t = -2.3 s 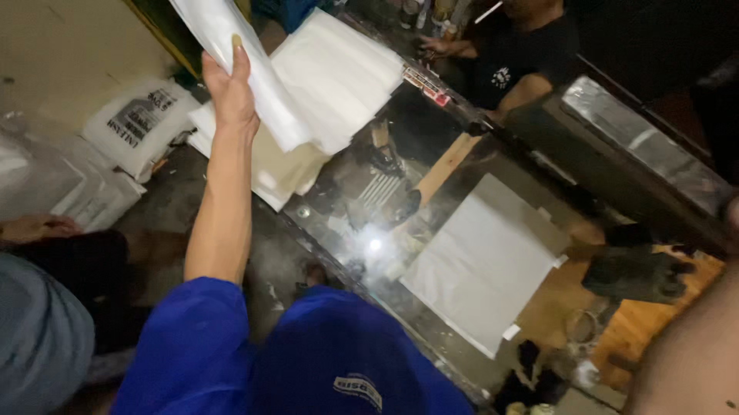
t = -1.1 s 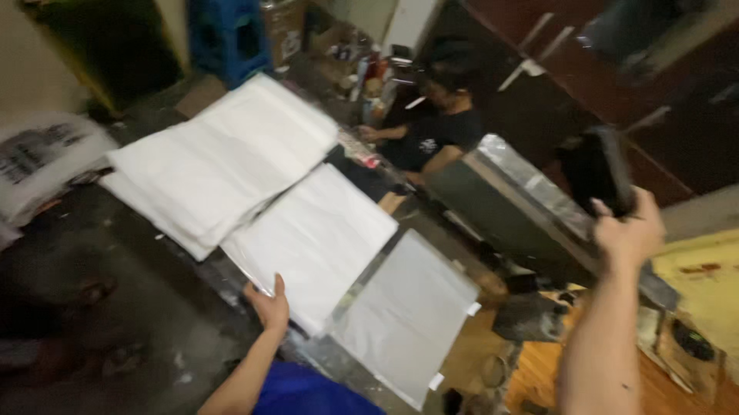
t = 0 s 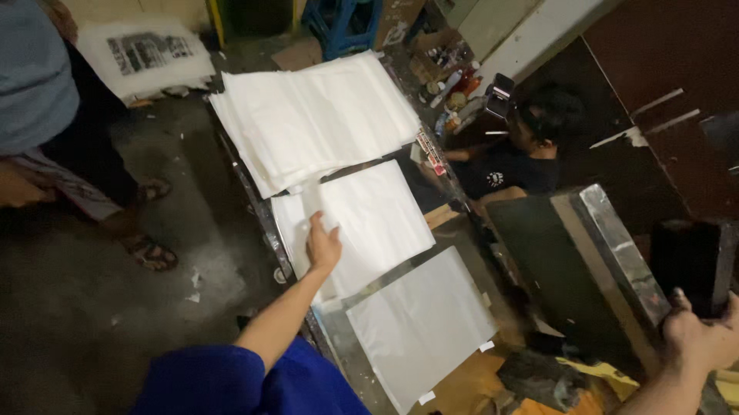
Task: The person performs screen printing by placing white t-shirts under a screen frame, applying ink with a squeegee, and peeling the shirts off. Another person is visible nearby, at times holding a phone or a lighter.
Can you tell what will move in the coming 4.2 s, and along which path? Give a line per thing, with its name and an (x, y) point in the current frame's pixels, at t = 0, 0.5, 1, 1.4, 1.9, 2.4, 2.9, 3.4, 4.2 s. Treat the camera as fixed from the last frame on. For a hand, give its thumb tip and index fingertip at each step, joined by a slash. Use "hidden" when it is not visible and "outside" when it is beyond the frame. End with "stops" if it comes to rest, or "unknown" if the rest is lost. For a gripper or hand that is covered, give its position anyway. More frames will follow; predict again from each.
small stack of white plastic bags: (356, 228) (356, 231) (353, 226) (353, 227) (350, 229) (353, 223) (369, 218) (421, 237) (428, 326)
hinged screen printing frame: (572, 277) (557, 268) (554, 272) (553, 277) (556, 271) (566, 267) (575, 266) (585, 273) (597, 261)
black squeegee: (695, 267) (662, 262) (653, 263) (653, 267) (656, 270) (660, 264) (666, 266) (673, 279) (702, 295)
left hand: (333, 229)/(317, 214) (305, 242)/(284, 236) (303, 242)/(279, 239) (302, 239)/(294, 231) (307, 240)/(270, 247) (306, 237)/(285, 242) (324, 216)/(316, 229) (428, 251)/(425, 232) (391, 344)/(367, 359)
right hand: (675, 288)/(713, 290) (650, 288)/(689, 287) (638, 292)/(676, 289) (642, 293)/(678, 290) (646, 294)/(680, 293) (650, 292)/(684, 287) (652, 294)/(685, 287) (654, 299)/(694, 296) (669, 291)/(710, 284)

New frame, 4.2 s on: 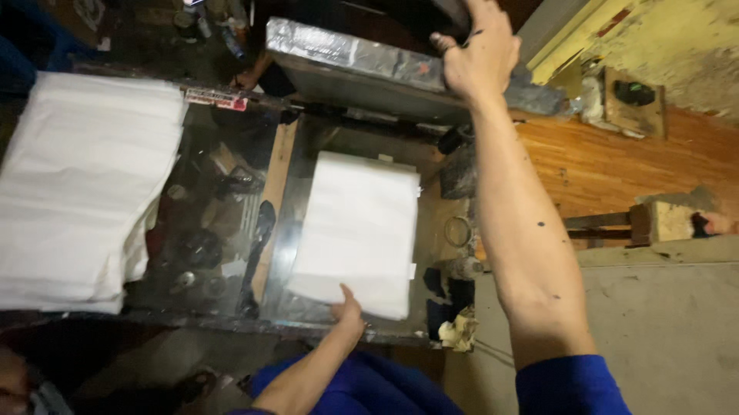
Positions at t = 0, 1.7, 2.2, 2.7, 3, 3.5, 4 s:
black squeegee: (460, 14) hidden hidden hidden (443, 42) hidden hidden
left hand: (342, 280)/(343, 302) (353, 282)/(352, 291) (315, 276)/(280, 272) (303, 278)/(287, 282) (302, 279)/(286, 286) (302, 274)/(292, 278) (306, 274)/(286, 271)

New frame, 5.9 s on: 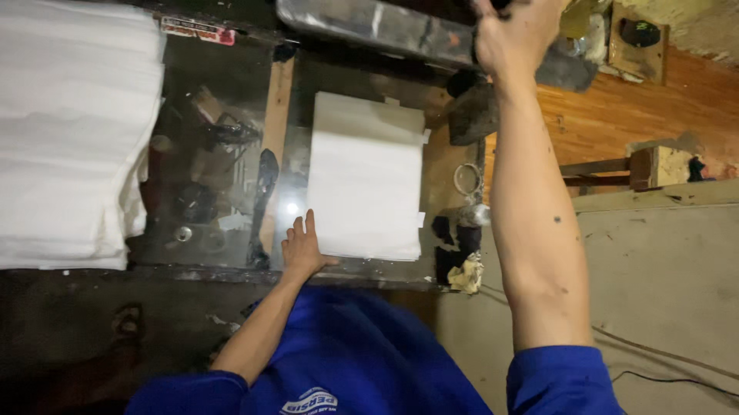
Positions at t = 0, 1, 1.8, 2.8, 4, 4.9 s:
small stack of white plastic bags: (366, 176) hidden (356, 242) stops
hinged screen printing frame: (387, 40) (360, 145) (365, 142) (361, 90) (361, 110) (359, 136)
black squeegee: (502, 9) (379, 93) (379, 211) (434, 90) (417, 145) (371, 199)
translucent printed plastic bag: hidden hidden hidden (354, 199) (143, 196) (110, 384)
left hand: (337, 264)/(308, 210) (312, 244)/(301, 227) (310, 231)/(285, 222) (320, 158)/(317, 146) (267, 215)/(261, 197) (311, 232)/(281, 212)
right hand: (475, 9)/outside (391, 119)/(384, 106) (385, 213)/(377, 193) (438, 121)/(453, 88) (434, 159)/(444, 140) (381, 202)/(374, 185)

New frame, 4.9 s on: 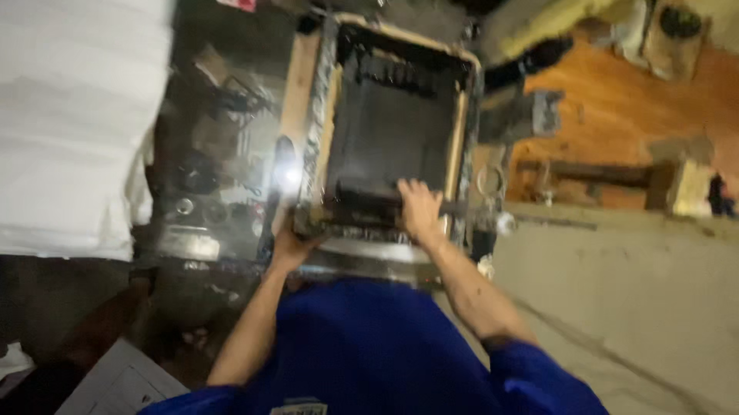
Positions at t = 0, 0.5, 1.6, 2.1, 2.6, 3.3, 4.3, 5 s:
hinged screen printing frame: (390, 133) (388, 126) hidden (453, 30) (417, 87) (387, 135) (384, 127) (391, 133)
black squeegee: (395, 201) (408, 102) hidden hidden hidden (404, 159) (400, 204) (405, 133)
translucent printed plastic bag: hidden hidden (385, 170) (345, 174) (214, 169) (64, 331) hidden hidden
left hand: (330, 233)/(298, 206) (327, 235)/(299, 224) (347, 222)/(339, 217) (291, 193)/(288, 178) (102, 160)/(76, 132) (339, 238)/(303, 207) (323, 234)/(296, 220) (323, 229)/(294, 200)
right hand: (405, 206)/(399, 186) (417, 122)/(415, 99) unknown

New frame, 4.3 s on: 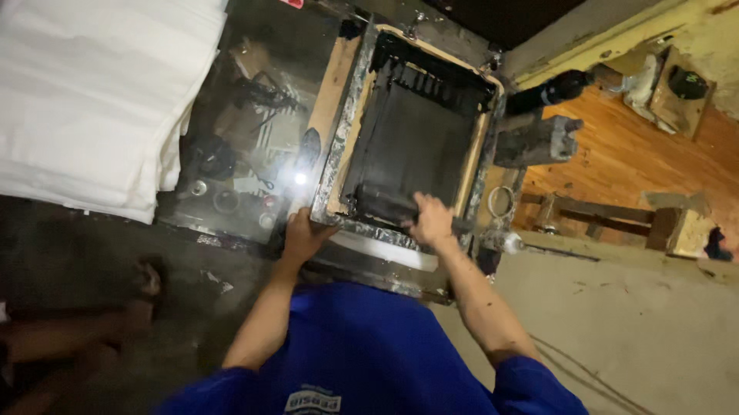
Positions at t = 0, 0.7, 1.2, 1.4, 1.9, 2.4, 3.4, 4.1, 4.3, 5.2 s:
hinged screen printing frame: (410, 136) (415, 143) (457, 109) (506, 75) (512, 30) (502, 78) (406, 136) (413, 130) (407, 132) (488, 51)
black squeegee: (413, 212) (427, 145) (538, 130) (607, 67) (673, 5) (615, 29) (439, 93) (397, 200) (430, 95) (622, 48)
translucent printed plastic bag: hidden hidden (417, 201) (417, 201) (390, 145) (213, 120) (161, 175) (161, 175) (161, 175) hidden
left hand: (337, 230)/(313, 213) (339, 224)/(315, 194) (371, 184)/(367, 167) (350, 222)/(343, 210) (290, 175)/(297, 169) (82, 134)/(101, 115) (339, 232)/(324, 211) (335, 227)/(310, 214) (336, 222)/(312, 212) (349, 225)/(342, 205)
right hand: (410, 227)/(416, 199) (421, 160)/(432, 136) (535, 163)/(566, 134) (592, 105)/(638, 58) (638, 25)/outside (607, 93)/(648, 43) (431, 117)/(440, 91) (409, 209)/(409, 185) (426, 118)/(435, 87) (582, 98)/(643, 38)

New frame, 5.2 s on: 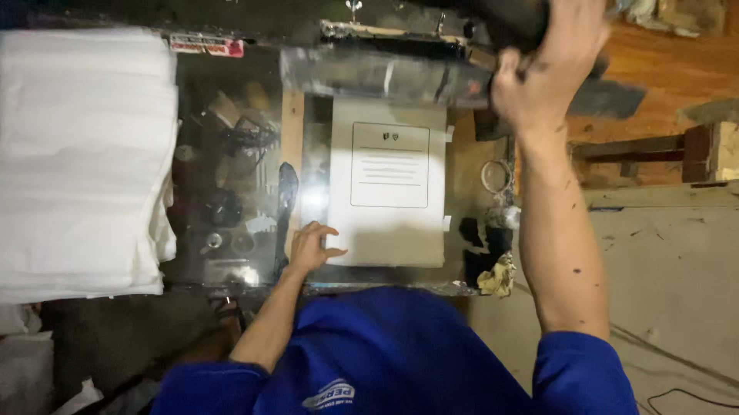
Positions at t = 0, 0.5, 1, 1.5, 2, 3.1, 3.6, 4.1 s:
hinged screen printing frame: (393, 67) (387, 107) (384, 131) (382, 146) (381, 141) (386, 134) (383, 77) outside
black squeegee: (520, 23) (456, 77) (421, 106) (400, 125) (395, 205) (414, 207) hidden hidden
translucent printed plastic bag: (388, 182) (388, 172) (240, 167) (120, 220) hidden hidden hidden hidden
translucent printed plastic bag: hidden hidden hidden hidden hidden hidden (390, 177) (255, 170)
left hand: (348, 248)/(337, 231) (357, 235)/(347, 233) (173, 223)/(149, 188) (338, 252)/(321, 235) (335, 247)/(310, 226) (337, 235)/(315, 226) (359, 225)/(347, 223) (177, 223)/(181, 194)

